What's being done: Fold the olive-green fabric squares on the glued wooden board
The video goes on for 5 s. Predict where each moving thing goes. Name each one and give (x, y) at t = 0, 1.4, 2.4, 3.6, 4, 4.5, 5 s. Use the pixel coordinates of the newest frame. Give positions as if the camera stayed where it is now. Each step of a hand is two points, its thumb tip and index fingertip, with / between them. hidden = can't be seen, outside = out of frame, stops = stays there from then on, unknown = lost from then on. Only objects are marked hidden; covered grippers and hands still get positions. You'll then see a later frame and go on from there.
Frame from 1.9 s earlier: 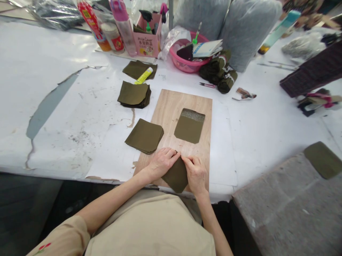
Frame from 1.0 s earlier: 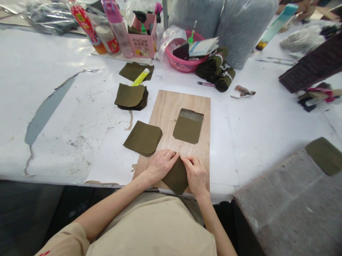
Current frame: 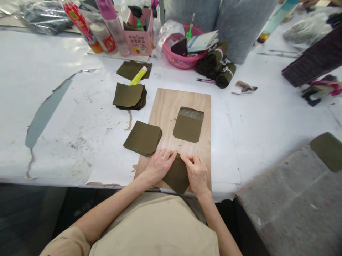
left hand: (171, 159)/(176, 153) (177, 163)/(183, 158) (181, 166)/(190, 162) (184, 169)/(196, 168) (178, 165)/(185, 160) (171, 161)/(171, 160) (179, 163)/(181, 160)
right hand: (187, 162)/(181, 157) (193, 166)/(188, 161) (198, 171)/(193, 164) (205, 178)/(199, 170) (202, 178)/(196, 169) (194, 167)/(194, 164) (187, 165)/(191, 171)

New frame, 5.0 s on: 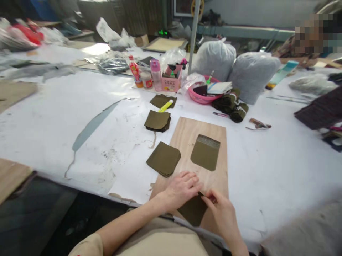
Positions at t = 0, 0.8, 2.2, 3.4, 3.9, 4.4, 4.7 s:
olive-green fabric square: (193, 207) (166, 158) (163, 157) stops
olive-green fabric square: (205, 153) (205, 153) (205, 154) (197, 203) stops
left hand: (195, 190)/(197, 187) (156, 151)/(158, 145) (196, 159)/(199, 153) (186, 199)/(192, 195) (197, 187)/(204, 183) (198, 186)/(201, 184) (198, 187)/(200, 184)
right hand: (203, 193)/(207, 201) (203, 179)/(201, 180) (213, 160)/(211, 161) (207, 193)/(206, 192) (208, 188)/(207, 191) (208, 191)/(205, 188) (208, 193)/(203, 186)

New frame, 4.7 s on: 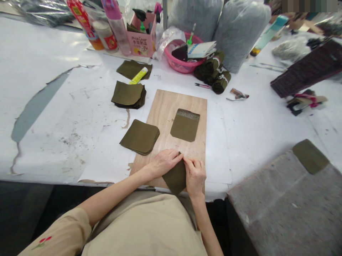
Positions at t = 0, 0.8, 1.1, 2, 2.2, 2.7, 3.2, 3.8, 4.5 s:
left hand: (178, 160)/(180, 157) (177, 158)/(181, 155) (177, 158)/(181, 155) (176, 160)/(183, 157) (176, 161)/(182, 157) (178, 162)/(185, 160) (181, 165)/(187, 163) (184, 168)/(192, 168) (183, 171)/(195, 172)
right hand: (187, 163)/(184, 158) (187, 163)/(183, 158) (187, 163)/(183, 158) (188, 163)/(184, 160) (190, 165)/(187, 162) (192, 169)/(189, 165) (195, 174)/(192, 169) (197, 178)/(193, 172) (200, 183)/(196, 174)

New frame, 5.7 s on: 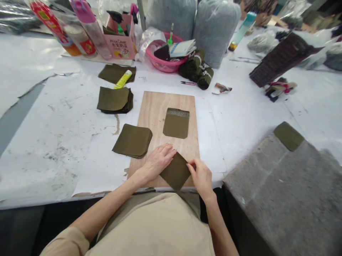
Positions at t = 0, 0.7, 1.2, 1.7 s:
olive-green fabric square: (175, 171) (153, 149) (137, 139) (135, 140)
left hand: (172, 157)/(176, 151) (144, 141)/(147, 139) (120, 136)/(124, 130) (126, 136)/(129, 133)
right hand: (189, 163)/(189, 166) (188, 152)/(189, 153) (178, 141)/(178, 136) (178, 134)/(175, 136)

